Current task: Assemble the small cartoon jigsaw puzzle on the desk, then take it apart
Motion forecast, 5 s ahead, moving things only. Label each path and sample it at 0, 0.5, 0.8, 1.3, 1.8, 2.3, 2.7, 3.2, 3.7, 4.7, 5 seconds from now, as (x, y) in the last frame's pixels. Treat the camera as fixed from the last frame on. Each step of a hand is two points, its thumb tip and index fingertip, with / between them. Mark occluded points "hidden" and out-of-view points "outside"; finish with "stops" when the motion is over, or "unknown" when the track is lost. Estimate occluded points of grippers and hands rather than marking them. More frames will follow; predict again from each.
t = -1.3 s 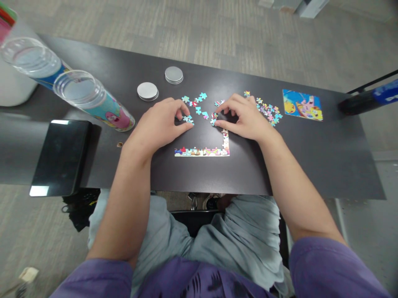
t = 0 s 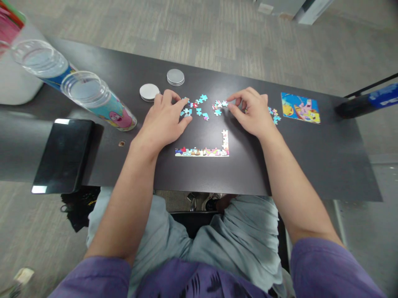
pink and teal puzzle piece: (205, 116) (205, 116) (205, 116) (218, 122) (226, 126) stops
light blue puzzle piece: (225, 103) (225, 103) (225, 103) (225, 103) (225, 103) (225, 103) (225, 103) (227, 112) (226, 115) (221, 127) (220, 127)
left hand: (187, 118)/(189, 104) (186, 119)/(190, 102) (188, 119)/(191, 105) (188, 120)/(190, 105) (188, 120)/(190, 105) (188, 120)/(190, 105) (187, 121)/(190, 105) (188, 121)/(189, 105) (188, 121)/(191, 105) (193, 121)/(189, 106) (198, 120)/(189, 106)
right hand: (227, 107)/(224, 105) (217, 114)/(211, 108) (212, 115)/(207, 106) (213, 124)/(214, 121) (220, 126)/(226, 125) (220, 132)/(225, 125) (228, 107)/(225, 101) (227, 116)/(228, 113) (220, 121)/(227, 117) (214, 128)/(218, 125) (215, 127)/(218, 125)

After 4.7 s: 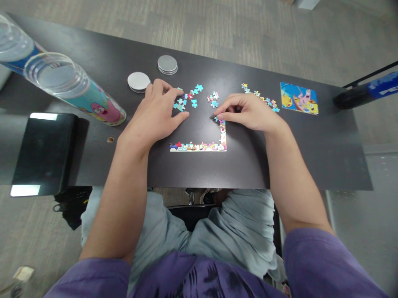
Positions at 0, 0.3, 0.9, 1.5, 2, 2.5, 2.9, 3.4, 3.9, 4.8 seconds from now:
red and white puzzle piece: (190, 96) (190, 96) (190, 96) (190, 96) (190, 96) (190, 96) (190, 96) (190, 96) (190, 96) (193, 106)
red, white and green puzzle piece: (210, 98) (210, 98) (210, 98) (210, 98) (210, 98) (210, 98) (214, 100) (210, 100) (213, 100) (211, 108)
left hand: (188, 114)/(184, 97) (193, 112)/(184, 97) (187, 113)/(184, 96) (185, 115)/(186, 96) (174, 109)/(182, 98) (170, 110)/(173, 106) (172, 111)/(174, 108) (171, 110)/(178, 100) (187, 104)/(189, 101) (187, 105)/(196, 108)
right hand: (210, 121)/(215, 117) (212, 120)/(214, 118) (216, 121)/(219, 117) (213, 120)/(219, 119) (221, 106)/(221, 106) (218, 107)/(209, 102) (219, 108)/(216, 105) (213, 104)/(209, 98) (214, 106)/(213, 102) (211, 112)/(210, 108)

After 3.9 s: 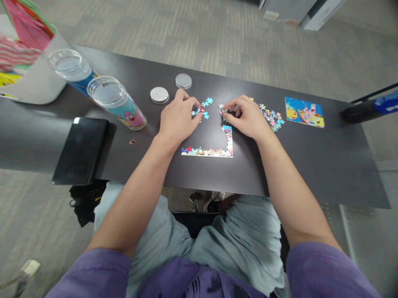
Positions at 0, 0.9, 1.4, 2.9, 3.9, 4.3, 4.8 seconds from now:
red and white puzzle piece: (202, 110) (204, 116) hidden (183, 146) stops
red, white and green puzzle piece: (222, 112) (220, 118) (219, 117) (222, 117) (184, 130) (185, 137) (186, 139)
left hand: (198, 114)/(199, 111) (198, 115)/(206, 118) (197, 123)/(196, 120) (187, 150)/(181, 141) (182, 140)/(180, 136) (178, 138)/(180, 135) (179, 138)/(179, 135)
right hand: (222, 117)/(221, 113) (219, 122)/(219, 118) (221, 121)/(219, 116) (225, 121)/(224, 118) (186, 132)/(190, 130) (186, 138)/(190, 135) (183, 139)/(189, 133)

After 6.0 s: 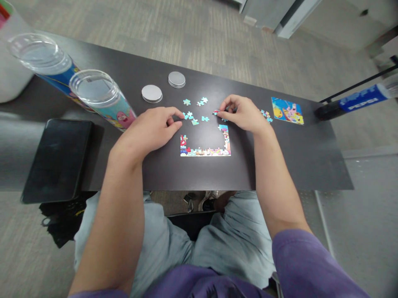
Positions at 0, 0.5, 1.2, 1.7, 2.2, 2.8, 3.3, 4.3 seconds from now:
teal puzzle piece with red stripe: (216, 113) (206, 112) (184, 130) stops
teal and white puzzle piece: (190, 115) (190, 115) (190, 115) (190, 115) (190, 115) (190, 115) (190, 115) (199, 122)
left hand: (178, 123)/(183, 119) (177, 121)/(186, 121) (175, 120)/(185, 122) (174, 121)/(182, 126) (182, 143)/(179, 131) (184, 122)/(188, 119) (181, 114)/(185, 114) (179, 117)/(183, 116)
right hand: (214, 117)/(221, 111) (200, 116)/(207, 115) (179, 128)/(185, 124) (176, 132)/(183, 124) (203, 97)/(214, 98) (198, 117)/(200, 113) (208, 113)/(207, 111) (198, 120)/(204, 123)

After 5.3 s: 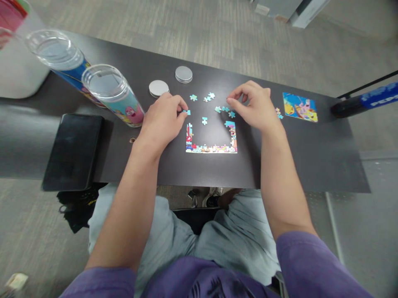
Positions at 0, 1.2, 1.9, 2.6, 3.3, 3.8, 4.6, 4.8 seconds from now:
green-teal corner puzzle piece: (218, 109) (218, 108) (216, 112) (191, 119) (190, 121) stops
left hand: (183, 115)/(187, 115) (181, 113)/(186, 109) (180, 114)/(186, 108) (186, 134)/(188, 110) (187, 134)/(189, 110) (187, 135)/(189, 111) (186, 125)/(189, 110) (186, 125)/(188, 110)
right hand: (225, 100)/(228, 103) (219, 112)/(216, 109) (212, 116)/(216, 113) (190, 120)/(193, 118) (190, 121)/(190, 120) (198, 110)/(201, 110) (198, 129)/(201, 122) (197, 128)/(200, 122)

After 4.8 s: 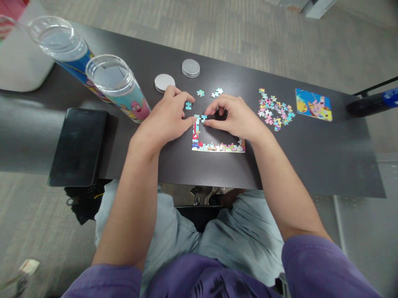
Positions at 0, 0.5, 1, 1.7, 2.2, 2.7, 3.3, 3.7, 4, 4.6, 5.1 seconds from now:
teal puzzle piece: (236, 106) (236, 106) (236, 106) (242, 110) (238, 110) (226, 115) (207, 119) stops
left hand: (192, 122)/(194, 106) (193, 121)/(194, 106) (190, 117)/(192, 105) (184, 111)/(188, 106) (185, 111)/(189, 104) (185, 111)/(190, 105) (191, 116)/(192, 107) stops
right hand: (203, 125)/(207, 118) (201, 124)/(204, 118) (235, 94)/(241, 95) (238, 115)/(241, 112) (226, 116)/(235, 112) (222, 120)/(226, 115) (207, 122)/(207, 119) (205, 122)/(207, 120) (207, 119)/(207, 117) (223, 102)/(228, 104) (229, 123)/(240, 119)

